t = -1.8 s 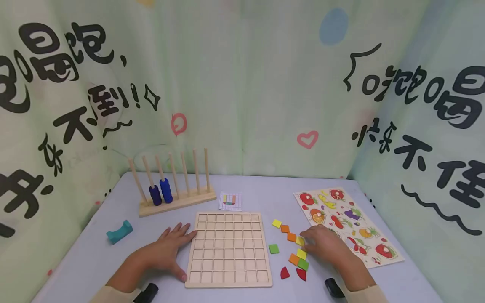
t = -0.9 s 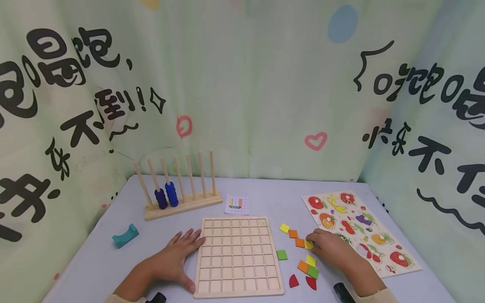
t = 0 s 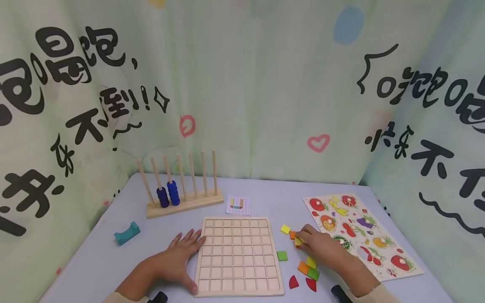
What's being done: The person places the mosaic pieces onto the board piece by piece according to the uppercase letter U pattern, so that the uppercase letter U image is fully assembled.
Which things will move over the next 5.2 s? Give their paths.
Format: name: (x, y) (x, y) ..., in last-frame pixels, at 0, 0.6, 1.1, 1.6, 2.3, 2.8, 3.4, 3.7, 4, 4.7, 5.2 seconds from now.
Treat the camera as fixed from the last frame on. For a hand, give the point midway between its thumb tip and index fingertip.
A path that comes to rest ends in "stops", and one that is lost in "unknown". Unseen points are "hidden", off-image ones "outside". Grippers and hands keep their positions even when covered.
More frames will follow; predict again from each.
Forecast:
yellow square tile: (299, 242) (272, 237) (253, 238) (236, 234) (223, 231) (218, 230) stops
right hand: (300, 241) (277, 236) (257, 236) (241, 232) (229, 230) (224, 228) (223, 229) (223, 228) (231, 225) (269, 229) (286, 230)

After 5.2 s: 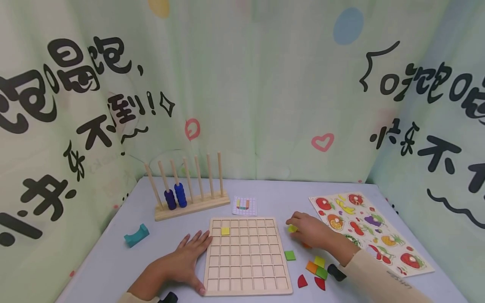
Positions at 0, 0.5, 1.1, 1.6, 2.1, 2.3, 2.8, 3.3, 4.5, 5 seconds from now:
yellow square tile: (292, 229) (292, 229) (290, 230) (284, 230) (272, 231) (267, 233) (255, 238) (244, 239) (227, 239) (226, 240)
right hand: (292, 230) (296, 230) (294, 230) (287, 229) (276, 230) (271, 231) (259, 235) (249, 236) (233, 236) (231, 237)

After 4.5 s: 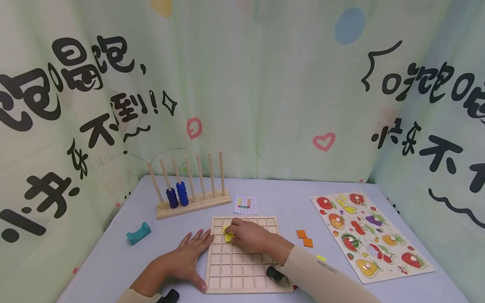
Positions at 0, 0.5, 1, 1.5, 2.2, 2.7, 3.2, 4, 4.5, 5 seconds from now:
right hand: (234, 235) (233, 235) (232, 236) (233, 236) (253, 236) (266, 240) (284, 242) (311, 252) (319, 257) (323, 259)

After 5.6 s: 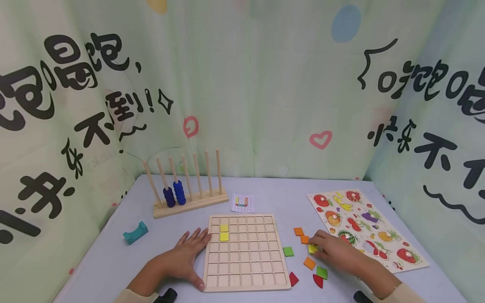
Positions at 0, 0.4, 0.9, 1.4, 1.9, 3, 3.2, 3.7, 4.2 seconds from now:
yellow square tile: (312, 248) (299, 248) (282, 248) (270, 247) (261, 246) (246, 245) (243, 244) (235, 246) (226, 247)
right hand: (314, 249) (300, 247) (285, 246) (274, 246) (265, 245) (251, 243) (247, 242) (240, 243) (232, 244)

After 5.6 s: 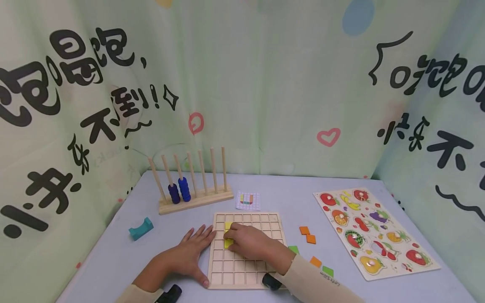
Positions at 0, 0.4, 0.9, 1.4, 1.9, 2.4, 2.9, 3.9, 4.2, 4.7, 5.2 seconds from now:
red quarter-circle tile: (299, 279) (299, 279) (299, 279) (299, 279) (299, 279) (299, 279) (298, 277) (299, 269) (299, 267) (300, 267) (297, 260)
right hand: (234, 241) (235, 241) (249, 240) (274, 239) (285, 250) (295, 262) (301, 276) (302, 269) (302, 267) (303, 268) (300, 260)

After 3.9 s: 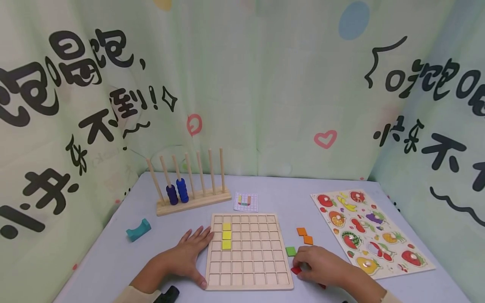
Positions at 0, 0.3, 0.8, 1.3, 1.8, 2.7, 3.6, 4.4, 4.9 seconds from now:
red quarter-circle tile: (296, 270) (296, 268) (297, 268) (294, 261) (278, 259) (249, 257) (231, 255) (226, 253) (225, 253)
right hand: (299, 270) (299, 268) (301, 269) (297, 261) (281, 259) (254, 256) (236, 255) (231, 253) (229, 254)

